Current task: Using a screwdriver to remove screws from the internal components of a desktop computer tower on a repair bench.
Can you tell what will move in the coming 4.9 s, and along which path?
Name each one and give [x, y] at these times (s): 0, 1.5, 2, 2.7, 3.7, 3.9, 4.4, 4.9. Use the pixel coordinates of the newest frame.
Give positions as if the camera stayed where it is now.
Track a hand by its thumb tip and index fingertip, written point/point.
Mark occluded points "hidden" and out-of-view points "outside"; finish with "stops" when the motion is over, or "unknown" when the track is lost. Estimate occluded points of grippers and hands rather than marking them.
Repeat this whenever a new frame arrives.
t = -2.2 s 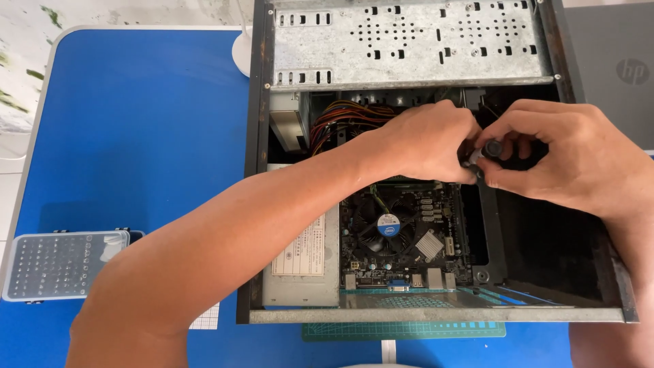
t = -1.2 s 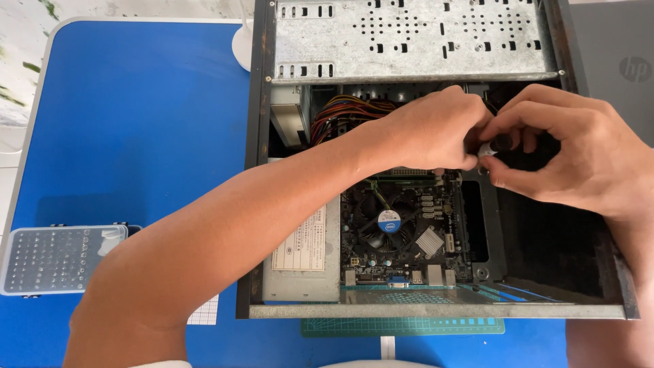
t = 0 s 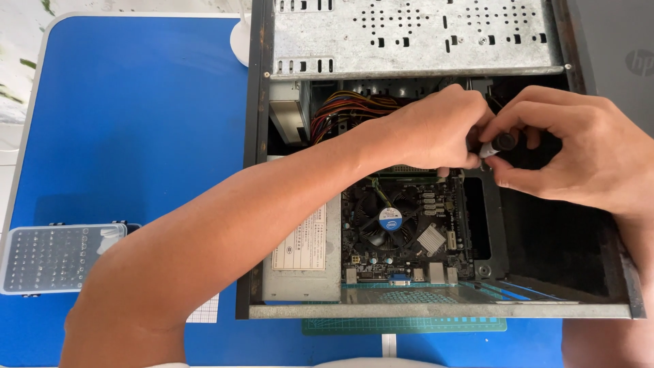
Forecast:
left hand: [481, 162]/[480, 156] [472, 160]/[462, 153] [482, 163]/[468, 151] [487, 170]/[473, 148] [486, 168]/[475, 153] [492, 165]/[480, 155] stops
right hand: [497, 159]/[485, 143] [492, 159]/[488, 137] [500, 159]/[491, 137] [499, 145]/[496, 133] [500, 152]/[507, 139] [492, 152]/[503, 141] [485, 151]/[500, 139] [488, 154]/[511, 141]

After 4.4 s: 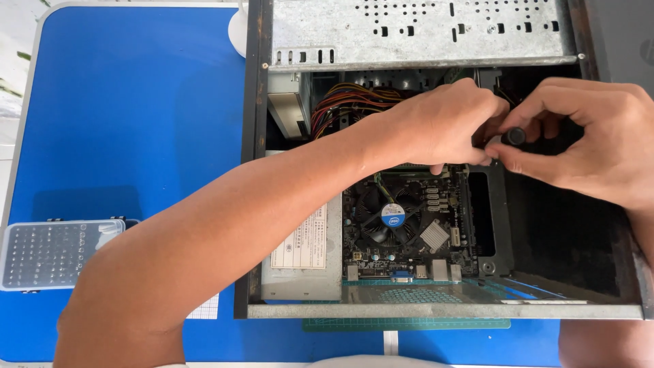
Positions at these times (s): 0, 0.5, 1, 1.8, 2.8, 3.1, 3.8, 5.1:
right hand: [493, 146]/[509, 133] [496, 149]/[521, 136] [495, 149]/[524, 136] [504, 152]/[505, 129] [503, 153]/[530, 141] [517, 152]/[511, 133] [508, 154]/[515, 134] [498, 158]/[520, 142]

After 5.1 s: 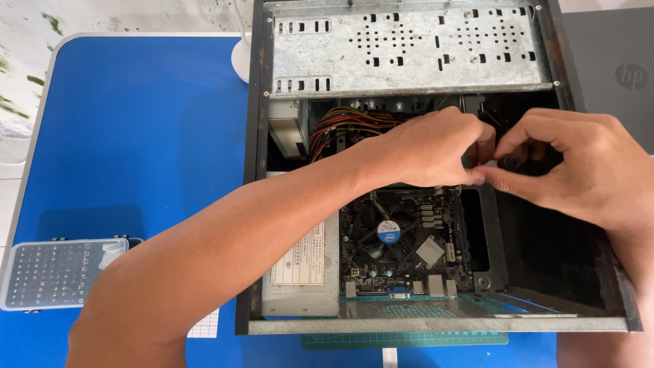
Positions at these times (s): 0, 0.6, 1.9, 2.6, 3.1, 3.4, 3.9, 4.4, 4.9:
black and silver precision screwdriver: [496, 164] [490, 160] [487, 166] [498, 168] [492, 159] [493, 157] [484, 154] [493, 161] [495, 163]
left hand: [489, 181]/[478, 170] [412, 195]/[415, 187] [414, 190]/[417, 182] [494, 193]/[475, 169] [481, 178]/[464, 176] [492, 176]/[471, 168] [479, 173]/[472, 177] [485, 173]/[475, 171] [489, 184]/[483, 168]
right hand: [484, 175]/[503, 160] [492, 167]/[487, 153] [485, 179]/[487, 159] [482, 181]/[511, 172] [494, 169]/[494, 152] [489, 169]/[500, 155] [497, 165]/[492, 145] [482, 172]/[509, 159] [487, 171]/[513, 165]

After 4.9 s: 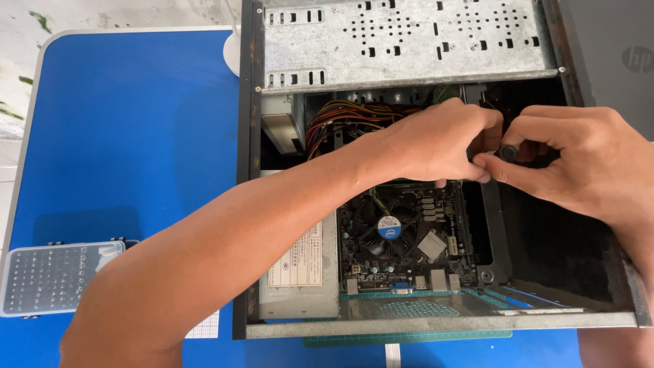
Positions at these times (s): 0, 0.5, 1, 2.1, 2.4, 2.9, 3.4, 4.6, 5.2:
black and silver precision screwdriver: [497, 155] [494, 158] [493, 150] [486, 156] [490, 154] [494, 149] [508, 138] stops
left hand: [490, 177]/[484, 161] [480, 176]/[492, 161] [476, 173]/[488, 163] [418, 194]/[416, 184] [421, 193]/[416, 183] [437, 184]/[426, 175] [424, 161]/[430, 165] [422, 163]/[425, 168] [413, 161]/[417, 169]
right hand: [488, 163]/[515, 156] [496, 165]/[519, 160] [496, 159]/[500, 144] [482, 168]/[483, 146] [486, 164]/[489, 143] [490, 157]/[495, 142] [500, 134]/[512, 126] [501, 135]/[513, 128] [503, 138]/[514, 131]

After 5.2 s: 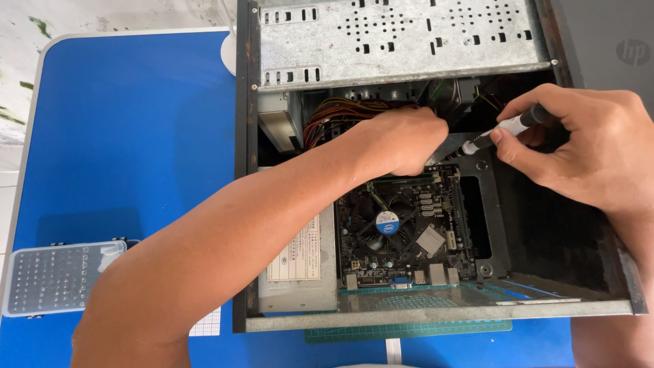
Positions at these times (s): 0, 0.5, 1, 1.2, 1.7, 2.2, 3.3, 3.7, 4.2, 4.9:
black and silver precision screwdriver: [501, 131] [502, 131] [510, 117] [511, 115] [470, 143] [384, 157] [191, 215] [197, 223] [214, 232] [224, 263]
left hand: [408, 155]/[412, 162] [400, 154]/[404, 162] [404, 153]/[400, 161] [411, 150]/[406, 163] [393, 130]/[389, 157] [306, 136]/[322, 147] [162, 231]/[165, 226] [178, 244]/[182, 234] [193, 261]/[194, 246] [184, 284]/[192, 285]
right hand: [495, 128]/[506, 121] [494, 129]/[506, 124] [511, 115]/[516, 116] [513, 119]/[505, 108] [446, 125]/[449, 133] [333, 141]/[341, 155] [150, 229]/[194, 226] [167, 228]/[191, 222] [192, 241]/[207, 229] [204, 267]/[213, 268]

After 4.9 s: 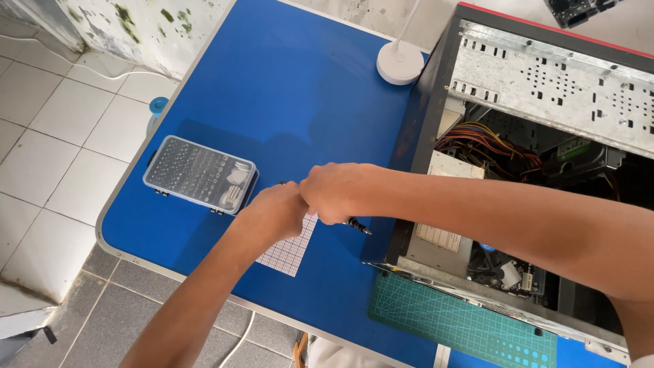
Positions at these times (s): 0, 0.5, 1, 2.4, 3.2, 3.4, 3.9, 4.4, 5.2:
black and silver precision screwdriver: [337, 214] [337, 213] [339, 213] outside outside outside outside outside outside
left hand: [289, 219]/[294, 222] [290, 218]/[296, 226] [295, 218]/[302, 227] [626, 193]/[634, 181] [589, 212]/[603, 211] [587, 210]/[600, 210] [581, 208]/[593, 211] [577, 213]/[586, 216] [560, 214]/[570, 208]
right hand: [324, 209]/[322, 215] [318, 209]/[330, 212] [321, 206]/[336, 211] outside outside outside outside outside outside

